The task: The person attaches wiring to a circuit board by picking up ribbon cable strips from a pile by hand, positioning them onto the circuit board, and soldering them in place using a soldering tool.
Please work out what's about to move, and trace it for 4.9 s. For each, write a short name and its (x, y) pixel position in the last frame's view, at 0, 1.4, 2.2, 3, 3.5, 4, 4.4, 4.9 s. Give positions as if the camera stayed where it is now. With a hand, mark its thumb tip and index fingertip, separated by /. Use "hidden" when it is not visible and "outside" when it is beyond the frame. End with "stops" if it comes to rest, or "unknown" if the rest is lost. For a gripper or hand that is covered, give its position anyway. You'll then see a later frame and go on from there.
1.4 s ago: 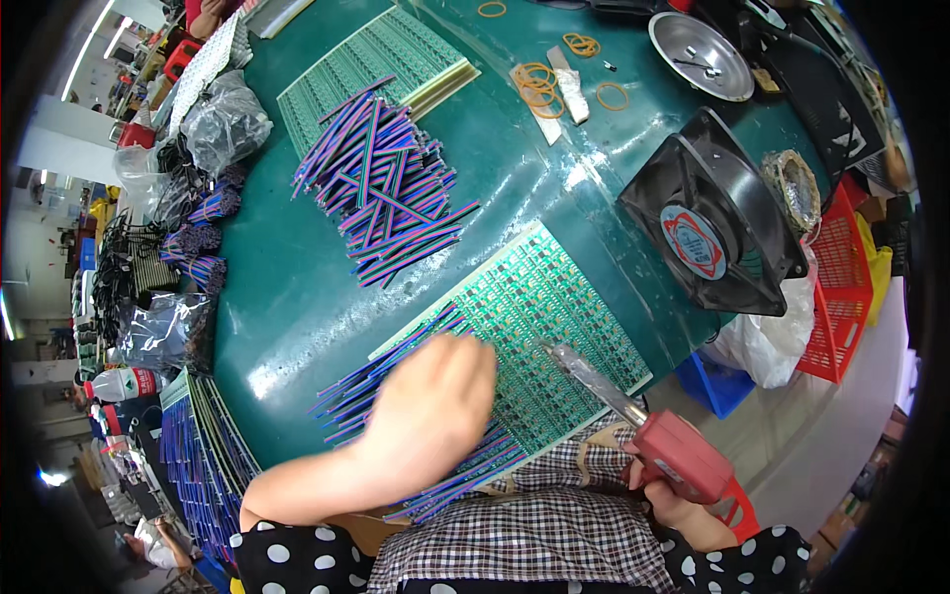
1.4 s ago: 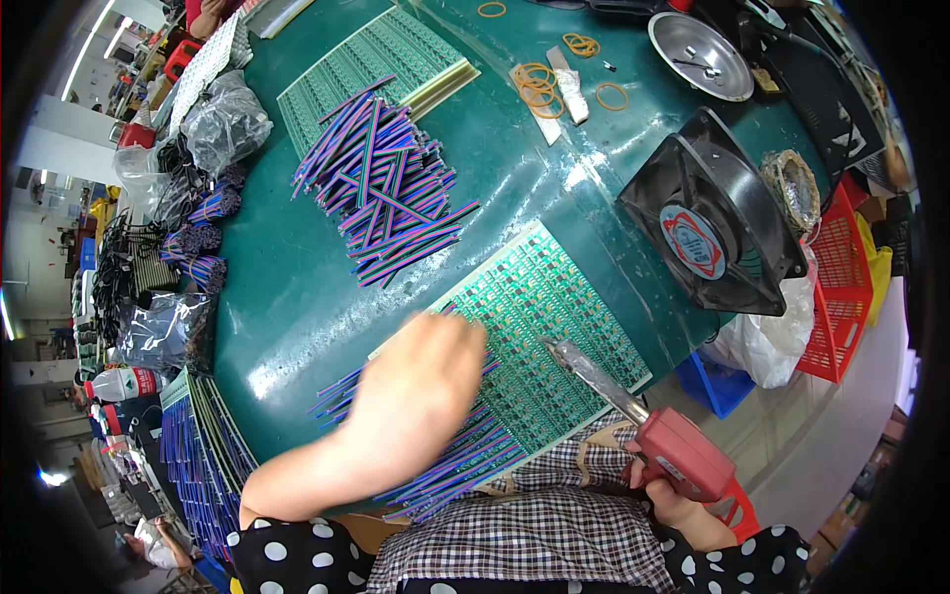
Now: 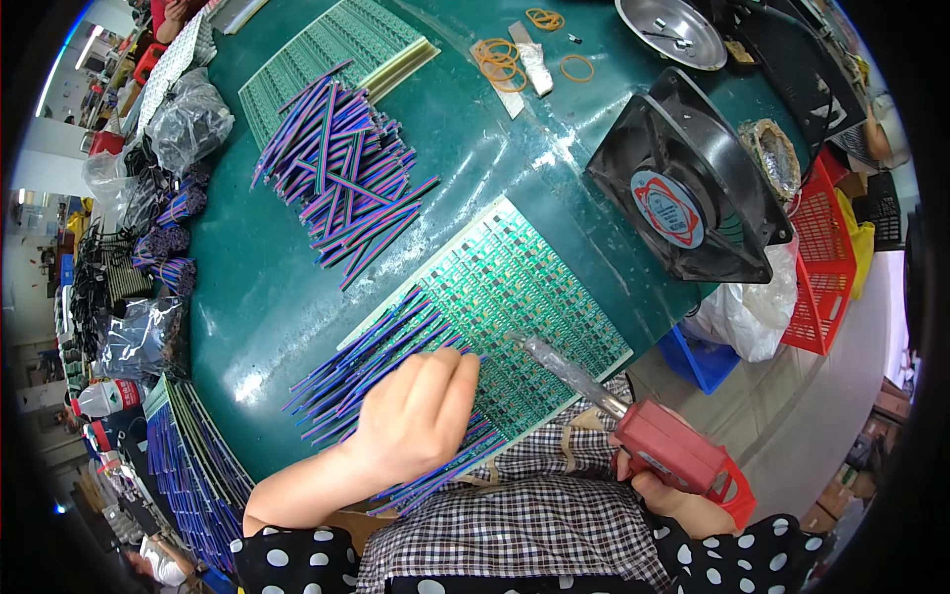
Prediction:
red soldering gun: (644, 431) (626, 449) (636, 434) (622, 437) (631, 428) (652, 414) (659, 414) (654, 430)
purple ribbon cable strip: (454, 347) (454, 361) (454, 362) (454, 362) (455, 360) (419, 395) (419, 395) hidden
purple ribbon cable strip: (382, 249) (382, 249) (382, 249) (382, 249) (382, 249) (410, 218) (412, 235) (467, 362)
left hand: (455, 380)/(468, 355) (458, 388)/(465, 362) (462, 381)/(462, 363) (465, 391)/(470, 363) (464, 386)/(468, 364) (400, 249)/(400, 231) (403, 241)/(400, 228) (459, 388)/(471, 370)
right hand: (609, 471)/(622, 427) (594, 500)/(621, 433) (602, 487)/(626, 426) (594, 490)/(619, 423) (605, 476)/(618, 426) (616, 473)/(634, 409) (628, 478)/(650, 413) (630, 483)/(646, 417)

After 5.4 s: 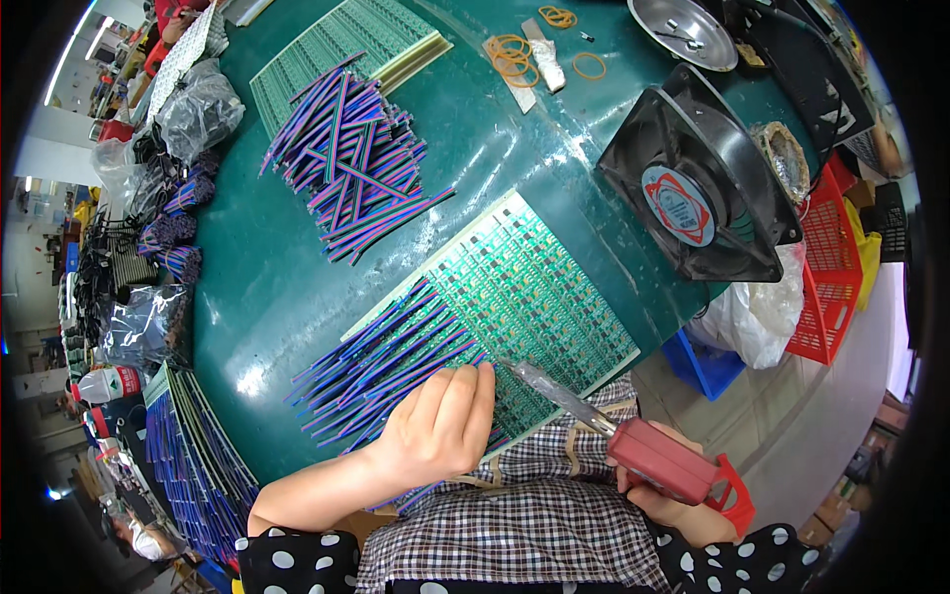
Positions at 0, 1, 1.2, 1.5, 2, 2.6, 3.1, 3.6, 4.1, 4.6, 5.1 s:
red soldering gun: (634, 445) (634, 451) (628, 452) (639, 448) (671, 429) (671, 434) (641, 452) (632, 454) (638, 453) (628, 453) (636, 456)
purple ribbon cable strip: (475, 362) (477, 363) (477, 364) (475, 364) (441, 406) hidden hidden hidden hidden hidden hidden
purple ribbon cable strip: (407, 215) (407, 215) (407, 215) (407, 215) (450, 196) (474, 343) (484, 368) stops
left hand: (468, 392)/(478, 365) (472, 386)/(479, 364) (473, 389)/(479, 365) (472, 388)/(478, 365) (446, 239)/(446, 206) (466, 350)/(470, 335) (473, 399)/(485, 370) (480, 397)/(485, 371) (473, 403)/(488, 371) (473, 405)/(486, 371) (482, 396)/(485, 373)
right hand: (608, 496)/(627, 430) (599, 504)/(629, 437) (595, 503)/(627, 437) (609, 506)/(633, 437) (644, 482)/(654, 416) (636, 489)/(652, 427) (617, 504)/(638, 434) (600, 505)/(631, 438) (609, 509)/(634, 439) (598, 506)/(629, 435) (606, 509)/(632, 441)

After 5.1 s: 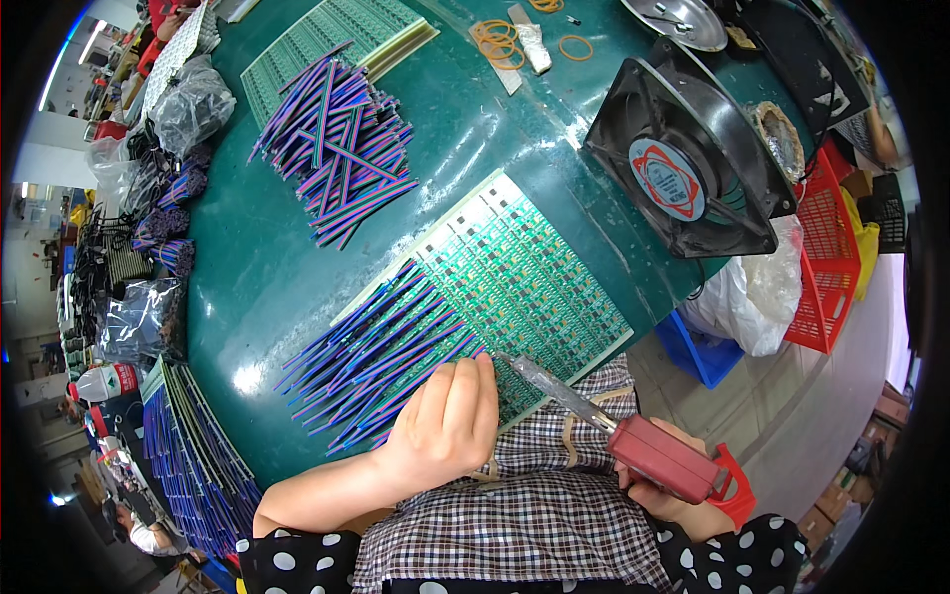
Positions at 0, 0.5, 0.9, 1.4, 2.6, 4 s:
red soldering gun: (634, 443) (629, 447) (628, 443) (639, 439) (824, 265) (739, 411)
left hand: (473, 381)/(475, 357) (472, 375)/(476, 358) (472, 371)/(474, 359) (474, 374)/(478, 362) (452, 376)/(456, 359) (492, 382)/(506, 362)
right hand: (604, 497)/(629, 427) (601, 500)/(627, 429) (602, 500)/(625, 427) (610, 488)/(633, 424) (791, 292)/(820, 268) (728, 461)/(724, 399)

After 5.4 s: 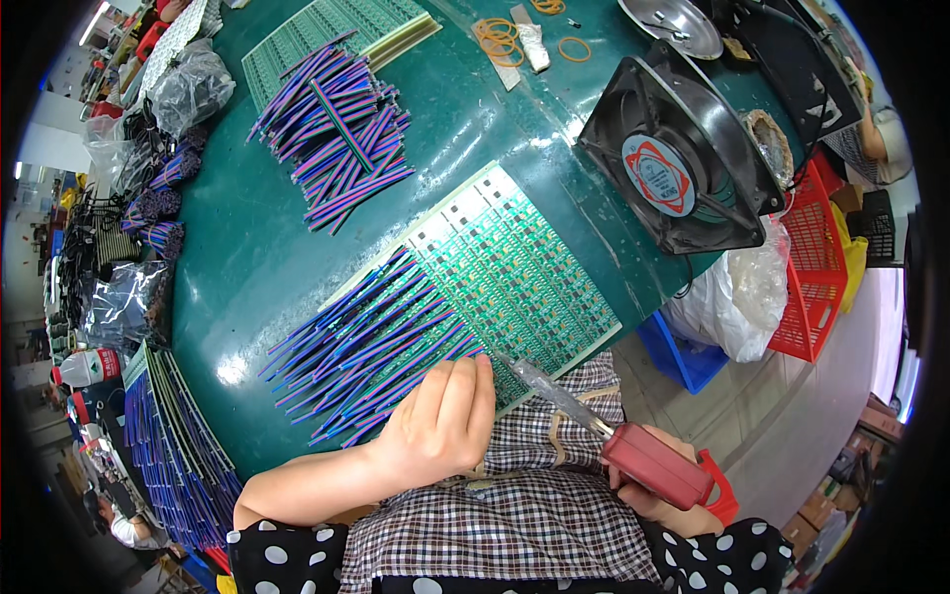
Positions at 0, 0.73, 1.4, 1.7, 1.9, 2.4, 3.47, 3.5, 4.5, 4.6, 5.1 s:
red soldering gun: (628, 448) (630, 454) (630, 448) (618, 446) (639, 442) (673, 419) (650, 442) (645, 443) (625, 451) (622, 453) (632, 448)
purple ribbon cable strip: (473, 353) (475, 354) (473, 355) (472, 355) (471, 354) (435, 402) hidden hidden hidden hidden hidden
right hand: (604, 492)/(618, 457) (597, 503)/(622, 439) (601, 496)/(624, 431) (592, 494)/(617, 429) (605, 493)/(625, 438) (640, 477)/(649, 415) (618, 488)/(629, 438) (608, 491)/(623, 445) (598, 499)/(622, 438) (595, 499)/(619, 439) (599, 498)/(625, 433)

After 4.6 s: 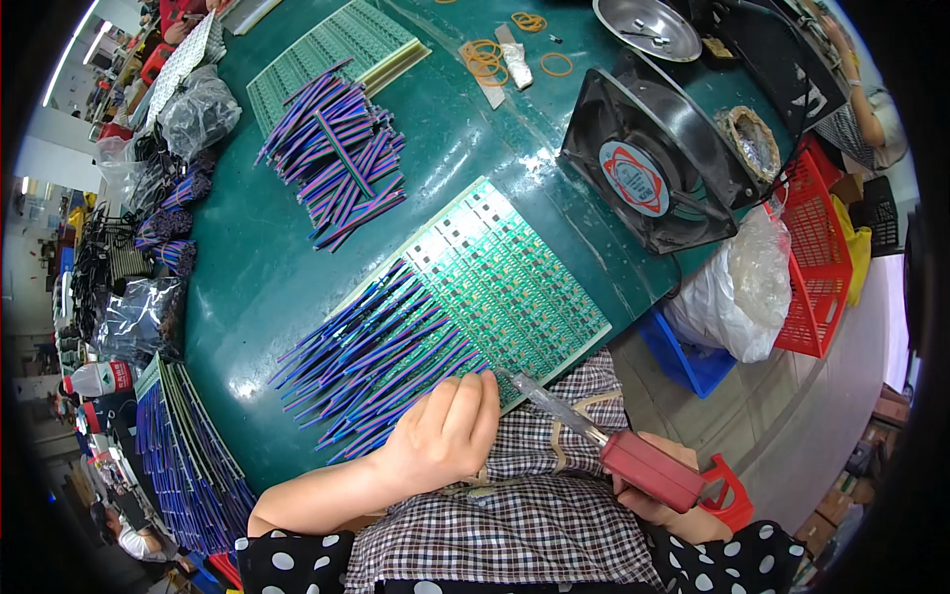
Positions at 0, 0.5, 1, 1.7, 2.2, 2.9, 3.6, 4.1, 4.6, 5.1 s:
red soldering gun: (623, 454) (633, 449) (619, 452) (639, 446) (670, 403) (656, 389) (656, 404) (670, 432) (636, 449) (629, 452)
purple ribbon cable strip: (479, 370) (480, 369) (481, 370) (478, 369) (424, 422) (424, 422) (424, 422) hidden hidden hidden
purple ribbon cable strip: (344, 153) (344, 153) (344, 153) (344, 153) (344, 153) (331, 145) (362, 201) (491, 383) stops
left hand: (469, 406)/(485, 372) (470, 404)/(485, 371) (470, 400)/(484, 373) (471, 397)/(481, 369) (409, 277)/(399, 277) (337, 155)/(335, 146) (376, 206)/(370, 204) (486, 397)/(491, 385) (476, 416)/(494, 381) (478, 409)/(492, 380)
right hand: (598, 502)/(620, 441) (602, 500)/(626, 435) (595, 497)/(618, 438) (606, 495)/(631, 436) (651, 449)/(656, 404) (643, 435)/(647, 395) (642, 449)/(643, 407) (641, 486)/(659, 419) (610, 488)/(629, 436) (601, 501)/(625, 436)

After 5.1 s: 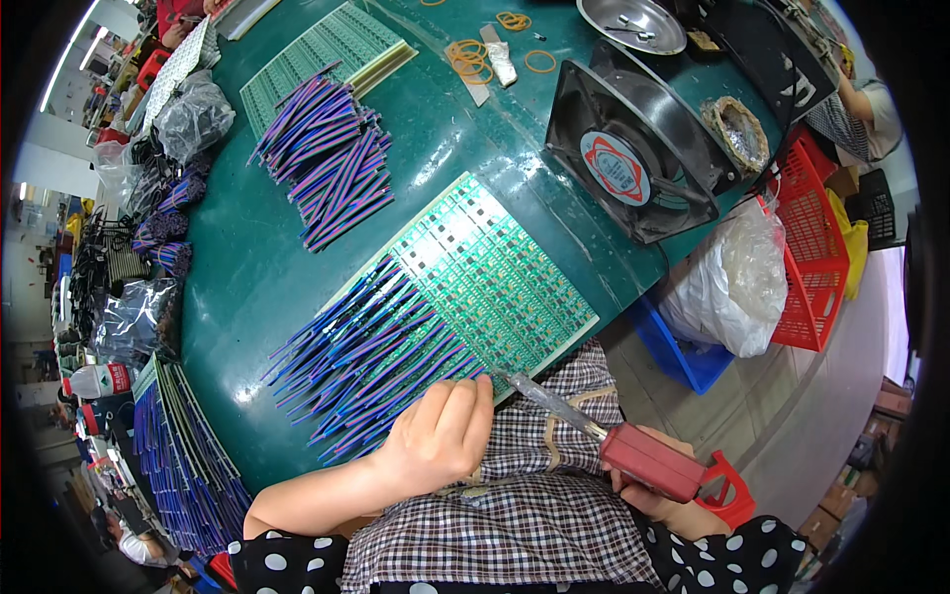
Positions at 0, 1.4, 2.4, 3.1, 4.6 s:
red soldering gun: (623, 447) (621, 458) (631, 451) (660, 428) (657, 456)
purple ribbon cable strip: (477, 374) (478, 376) (475, 373) (431, 423) hidden
purple ribbon cable strip: hidden hidden hidden (352, 163) (487, 386)
left hand: (468, 405)/(481, 374) (467, 411)/(483, 381) (472, 399)/(476, 379) (350, 175)/(343, 160) (478, 421)/(493, 392)
right hand: (596, 497)/(619, 431) (599, 508)/(615, 447) (609, 495)/(623, 439) (644, 479)/(639, 424) (622, 510)/(629, 462)

